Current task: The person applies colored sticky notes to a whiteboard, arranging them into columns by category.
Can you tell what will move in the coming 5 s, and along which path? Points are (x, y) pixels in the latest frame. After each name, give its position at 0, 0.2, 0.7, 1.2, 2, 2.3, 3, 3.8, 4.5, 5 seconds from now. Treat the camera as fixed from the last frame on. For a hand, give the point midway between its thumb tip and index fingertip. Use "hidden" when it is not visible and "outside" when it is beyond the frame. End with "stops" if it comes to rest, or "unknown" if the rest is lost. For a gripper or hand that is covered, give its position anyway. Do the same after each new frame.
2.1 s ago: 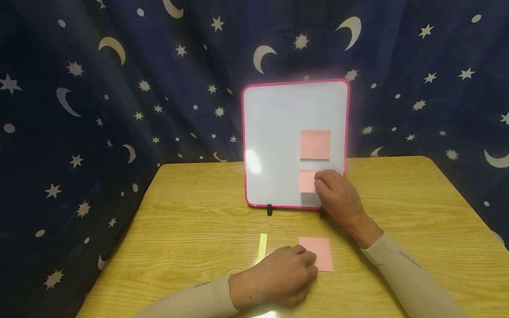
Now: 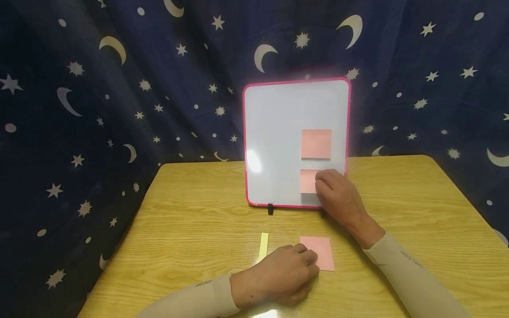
left hand: (308, 282) (308, 282) (309, 282) (309, 281) (310, 276) (310, 248) (314, 206) (318, 193) stops
right hand: (324, 186) (324, 189) (319, 194) (321, 193) (329, 194) stops

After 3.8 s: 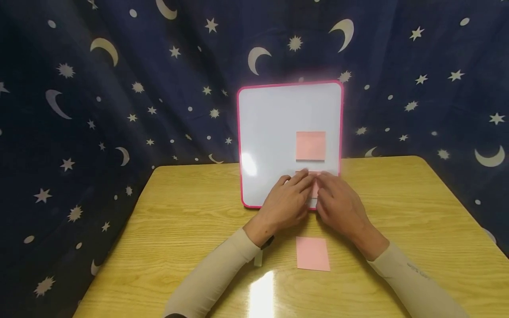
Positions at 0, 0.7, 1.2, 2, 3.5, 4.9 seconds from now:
left hand: (312, 195) (315, 193) (313, 193) (308, 194) (296, 200) (295, 200)

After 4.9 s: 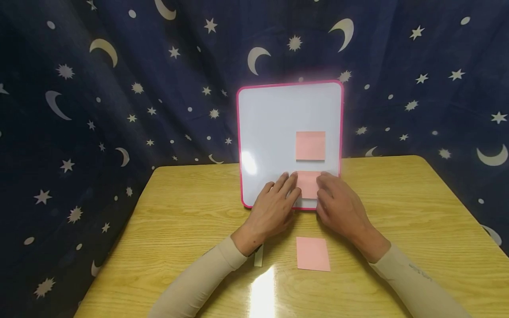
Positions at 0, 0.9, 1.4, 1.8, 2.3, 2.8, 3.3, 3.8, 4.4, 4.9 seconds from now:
left hand: (295, 201) (293, 206) (291, 211) (285, 215) (277, 220) (273, 224) (268, 230) (266, 237) (264, 245) (262, 252)
right hand: (325, 197) (318, 202) (313, 206) (308, 210) (299, 213) (293, 216) (287, 220) (281, 224) (274, 232) (269, 240)

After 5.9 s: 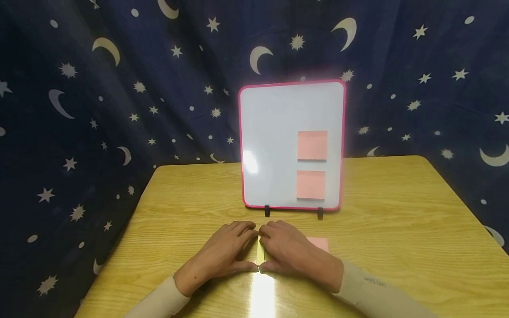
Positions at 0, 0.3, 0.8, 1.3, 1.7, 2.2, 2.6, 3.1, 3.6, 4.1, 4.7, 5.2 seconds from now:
narrow yellow sticky note: (260, 250) (260, 250) (260, 250) (260, 250) (260, 250) (260, 250) (257, 251) (257, 248) (259, 245) (257, 244) (255, 241) (256, 240)
left hand: (260, 252) (261, 252) (260, 253) (260, 253) (260, 252) (257, 248) (254, 258) (260, 266) stops
right hand: (265, 260) (266, 262) (265, 257) (264, 253) (262, 247) (264, 245) (265, 244) (266, 244) (267, 244) (266, 242) (266, 240) (265, 236)

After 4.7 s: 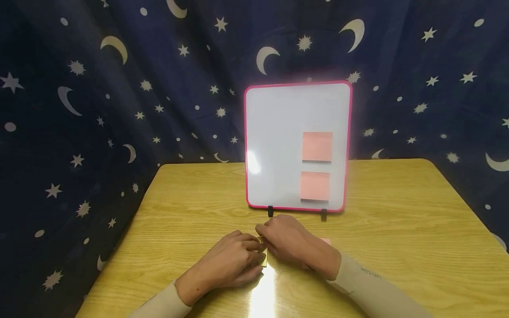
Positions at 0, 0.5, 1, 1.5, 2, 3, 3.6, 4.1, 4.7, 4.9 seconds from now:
narrow yellow sticky note: (262, 241) (264, 239) (264, 237) (263, 234) (262, 220) (268, 202) (267, 192) (267, 173) (265, 160) (266, 156)
right hand: (269, 240) (269, 237) (270, 236) (270, 231) (271, 220) (279, 205) (280, 193) (278, 174) (275, 160) (275, 156)

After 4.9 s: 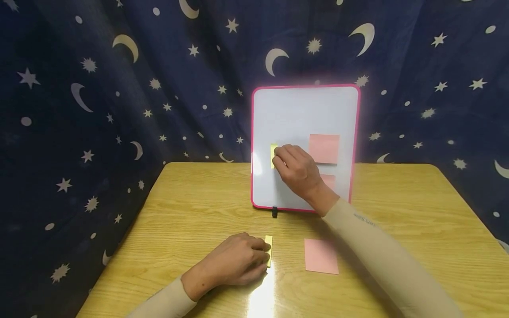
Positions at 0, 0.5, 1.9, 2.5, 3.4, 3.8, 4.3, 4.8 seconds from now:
narrow yellow sticky note: (273, 156) (272, 146) stops
left hand: (265, 270) (265, 269) (265, 269) (266, 269) (266, 269) (266, 269) (269, 261) (268, 226)
right hand: (281, 157) (280, 147) (278, 146) (277, 147) (276, 153) (275, 156) stops

